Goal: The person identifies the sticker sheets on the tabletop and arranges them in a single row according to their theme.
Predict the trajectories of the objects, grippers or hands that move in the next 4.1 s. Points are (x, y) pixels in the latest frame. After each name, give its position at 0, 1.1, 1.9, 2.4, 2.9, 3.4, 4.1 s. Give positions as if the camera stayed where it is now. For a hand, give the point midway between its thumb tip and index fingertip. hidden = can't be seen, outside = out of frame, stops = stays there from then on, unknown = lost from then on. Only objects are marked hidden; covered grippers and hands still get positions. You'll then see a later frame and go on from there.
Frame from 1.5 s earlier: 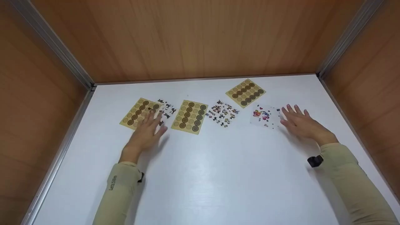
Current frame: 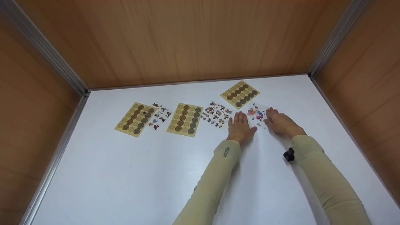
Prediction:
clear sticker sheet with colorful characters: (259, 116) (258, 116) (257, 118) (258, 120) (255, 124) (244, 114) (224, 123)
right hand: (263, 116) (262, 116) (262, 111) (260, 111) (255, 113) (249, 110) (235, 120)

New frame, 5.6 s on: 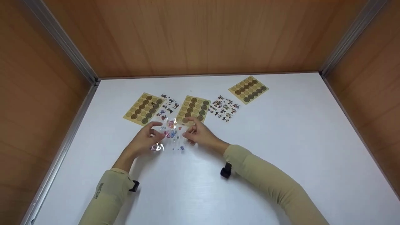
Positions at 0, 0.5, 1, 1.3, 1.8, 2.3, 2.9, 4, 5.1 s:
clear sticker sheet with colorful characters: (171, 135) (150, 137) (140, 138) (139, 140) (139, 139) (140, 139) (135, 138) stops
left hand: (161, 130) (140, 133) (128, 135) (126, 138) (125, 140) (126, 140) (137, 128) (160, 115) (161, 111)
right hand: (181, 127) (158, 130) (149, 132) (147, 135) (146, 136) (146, 136) (150, 124) (172, 114) (172, 105)

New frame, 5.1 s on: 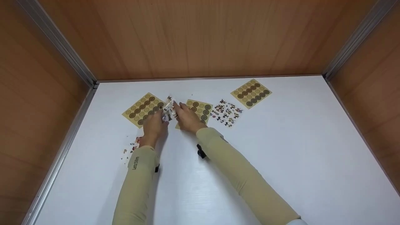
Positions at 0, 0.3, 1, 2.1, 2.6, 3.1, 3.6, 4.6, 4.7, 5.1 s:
clear sticker sheet with dark cartoon figures: (168, 110) (170, 109) (173, 107) (179, 119) (179, 125) (176, 133) (173, 143) (171, 149) stops
left hand: (162, 115) (162, 115) (163, 109) (165, 112) (166, 119) (164, 126) (161, 137) (158, 142) (157, 142) (158, 138)
right hand: (173, 110) (175, 107) (175, 101) (184, 115) (186, 119) (184, 125) (183, 133) (181, 139) stops

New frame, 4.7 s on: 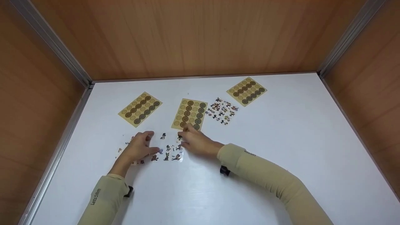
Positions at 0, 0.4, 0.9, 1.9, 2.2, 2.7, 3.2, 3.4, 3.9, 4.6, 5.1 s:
clear sticker sheet with many small cartoon figures: (222, 111) (222, 111) (222, 111) (224, 114) (227, 124) stops
left hand: (154, 141) (154, 137) (182, 120) (218, 118) (221, 125) (219, 125) (218, 125) (218, 125) (218, 127) (218, 124) (218, 122)
right hand: (177, 139) (179, 137) (214, 111) (230, 114) (229, 111) (227, 117) (228, 122) stops

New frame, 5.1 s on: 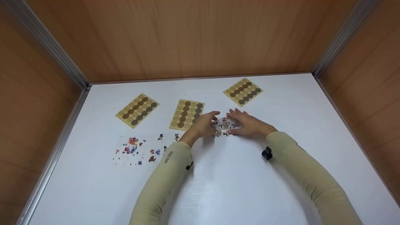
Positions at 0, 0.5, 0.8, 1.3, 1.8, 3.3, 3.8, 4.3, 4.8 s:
clear sticker sheet with many small cartoon figures: (225, 126) (227, 131) (230, 133) (231, 136) (226, 135) (201, 144) (197, 147) stops
left hand: (215, 122) (219, 122) (222, 123) (219, 121) (214, 129) (190, 136) (186, 136) stops
right hand: (225, 123) (224, 123) (225, 124) (230, 129) (230, 128) (207, 135) (203, 136) (201, 140) (201, 141)

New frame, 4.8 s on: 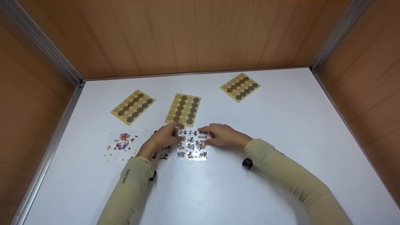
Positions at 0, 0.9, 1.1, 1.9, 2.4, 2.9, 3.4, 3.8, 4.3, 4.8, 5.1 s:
left hand: (181, 133) (174, 109) (174, 109) (176, 111) (176, 111) (177, 111) (178, 111) (179, 108) (175, 101) (171, 99) (173, 99)
right hand: (197, 137) (196, 115) (192, 112) (187, 111) stops

